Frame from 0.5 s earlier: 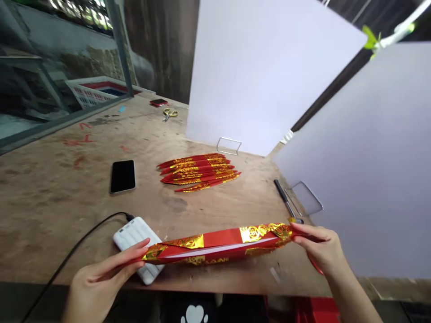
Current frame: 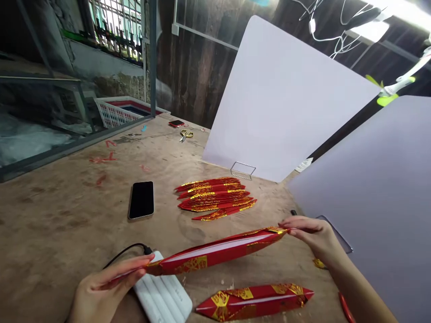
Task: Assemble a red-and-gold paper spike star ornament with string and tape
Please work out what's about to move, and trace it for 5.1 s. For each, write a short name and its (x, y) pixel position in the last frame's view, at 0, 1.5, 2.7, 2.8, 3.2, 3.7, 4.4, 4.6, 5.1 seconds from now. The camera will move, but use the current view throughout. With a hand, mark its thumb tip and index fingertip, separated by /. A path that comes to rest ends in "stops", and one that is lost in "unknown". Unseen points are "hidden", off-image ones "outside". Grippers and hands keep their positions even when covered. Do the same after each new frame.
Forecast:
red-and-gold folded paper spike: (217, 252) (265, 244) (252, 259) (256, 259) (274, 265) (278, 269) outside outside outside
red string: hidden hidden (193, 169) (193, 169) (184, 170) (191, 166) (266, 222) (280, 240) hidden
left hand: (146, 264)/(147, 258) (262, 253)/(257, 267) (216, 215)/(215, 208) (192, 197)/(192, 194) (183, 171)/(183, 170) (192, 166)/(190, 168) (272, 229)/(271, 214) (280, 252)/(285, 218) unknown
right hand: (285, 228)/(283, 225) (280, 229)/(270, 231) (292, 218)/(288, 220) (292, 224)/(288, 225) (306, 237)/(305, 238) (309, 244)/(309, 242) (370, 299)/(367, 297) (388, 321)/(384, 321) outside

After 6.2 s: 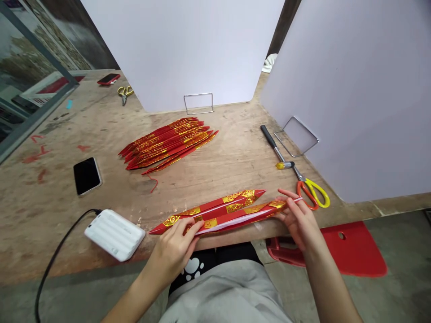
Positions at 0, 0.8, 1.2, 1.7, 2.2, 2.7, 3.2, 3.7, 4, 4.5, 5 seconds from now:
red-and-gold folded paper spike: (237, 218) (215, 206) (217, 213) (210, 202) (204, 197) (209, 194) (207, 179) (210, 172) (217, 173) (230, 181) (230, 187)
red-and-gold folded paper spike: (210, 209) (218, 215) (218, 217) hidden hidden hidden hidden hidden hidden hidden hidden
red-and-gold folded paper spike: (182, 153) (182, 153) (182, 153) (182, 153) (182, 153) (182, 153) (182, 153) (184, 153) (189, 156) (204, 176) (215, 179)
red string: (153, 183) (153, 183) (153, 183) (153, 183) (153, 183) (153, 183) (140, 182) (127, 182) stops
left hand: (194, 237)/(204, 222) (192, 225)/(192, 206) (191, 223)/(196, 208) (189, 217)/(191, 205) (182, 211)/(182, 206) (181, 203)/(176, 210) (134, 183)/(131, 183) (172, 158)/(171, 156) (174, 163)/(174, 161) (181, 182)/(187, 178) (192, 188)/(196, 185)
right hand: (287, 198)/(281, 190) (244, 206)/(236, 189) (238, 210)/(232, 203) (233, 196)/(228, 194) (231, 187)/(222, 185) (235, 192)/(235, 189) (231, 178)/(232, 176) (232, 172)/(235, 170) (243, 174)/(247, 171) (261, 180)/(262, 177) (260, 187)/(259, 184)

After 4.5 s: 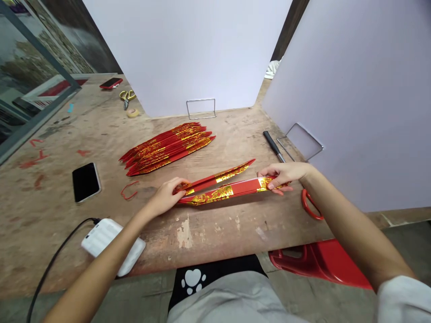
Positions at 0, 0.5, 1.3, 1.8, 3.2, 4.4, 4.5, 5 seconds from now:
red-and-gold folded paper spike: (236, 189) (235, 196) (234, 199) (237, 196) (249, 194) (237, 201) (237, 201) (217, 210)
red-and-gold folded paper spike: (207, 183) (220, 187) (218, 186) (223, 184) (231, 192) hidden hidden hidden
left hand: (184, 190)/(190, 185) (195, 197)/(200, 193) (199, 198)/(202, 190) (203, 201)/(206, 192) (221, 223)/(218, 203) (236, 232)/(232, 208) (235, 235)/(232, 209) (218, 176)/(220, 168)
right hand: (268, 190)/(269, 187) (267, 197)/(265, 193) (264, 198)/(265, 194) (263, 196)/(266, 193) (245, 197)/(240, 190) (242, 208)/(229, 202) (240, 208)/(229, 202) (221, 229)/(216, 208)

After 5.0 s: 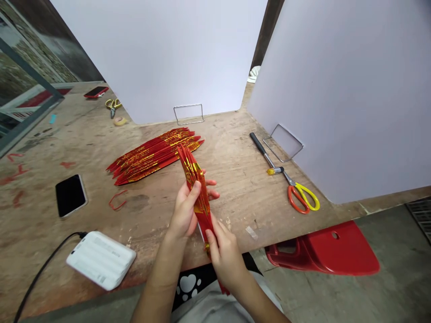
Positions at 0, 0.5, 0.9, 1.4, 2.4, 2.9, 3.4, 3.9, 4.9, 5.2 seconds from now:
red-and-gold folded paper spike: (203, 214) (201, 218) (198, 218) (195, 216) (214, 193) (167, 184) (160, 182) stops
bundle of red-and-gold paper spikes: (155, 155) (155, 155) (155, 155) (155, 155) (155, 155) (159, 155) (159, 159) (160, 159) (164, 161) (164, 163)
small stack of red-and-gold paper spikes: hidden hidden hidden hidden hidden hidden (142, 151) (148, 150) (154, 145) (155, 149)
left hand: (201, 180)/(204, 172) (191, 184)/(190, 175) (168, 173)/(167, 173) (142, 176)/(156, 184) (155, 148)/(146, 139) (158, 144)/(153, 143) (159, 147)/(154, 146) (158, 144)/(156, 145) (154, 145)/(157, 142) (157, 146)/(160, 143)
right hand: (209, 231)/(204, 211) (213, 235)/(205, 213) (228, 240)/(221, 213) (226, 240)/(218, 213) (249, 191)/(238, 190) (188, 171)/(186, 173) (182, 170)/(179, 170) stops

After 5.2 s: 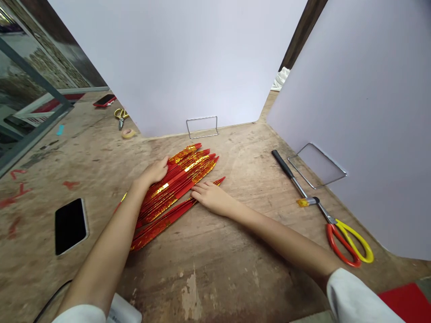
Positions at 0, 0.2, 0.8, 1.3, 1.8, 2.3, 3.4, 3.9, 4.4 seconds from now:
red-and-gold folded paper spike: (176, 214) (175, 216) (199, 248) (236, 276) (243, 287) outside outside outside outside
bundle of red-and-gold paper spikes: (176, 185) (175, 185) (199, 214) (216, 230) (224, 252) stops
small stack of red-and-gold paper spikes: (167, 168) (168, 168) (195, 193) (204, 198) (200, 209) (236, 273) outside outside outside
left hand: (169, 166)/(172, 161) (176, 166)/(173, 164) (199, 189)/(203, 182) (207, 195)/(211, 193) (211, 203)/(218, 196) (250, 251)/(258, 256) outside/(269, 305) outside outside
right hand: (195, 199)/(194, 198) (194, 200)/(193, 198) (221, 230)/(220, 228) (265, 261)/(255, 257) (282, 267)/(266, 265) (333, 308)/(307, 302) outside/(260, 320) unknown

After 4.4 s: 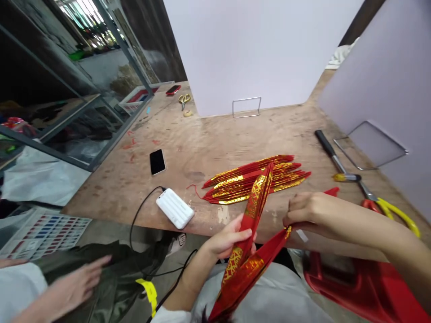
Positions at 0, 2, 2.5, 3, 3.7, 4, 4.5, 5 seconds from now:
red-and-gold folded paper spike: (269, 251) (221, 220) (222, 213) (209, 211) (215, 219) (225, 221) (223, 230) (216, 223)
small stack of red-and-gold paper spikes: (248, 226) (213, 229) hidden hidden hidden hidden hidden hidden
left hand: (253, 232)/(254, 224) (226, 235)/(229, 216) (222, 233)/(227, 211) unknown

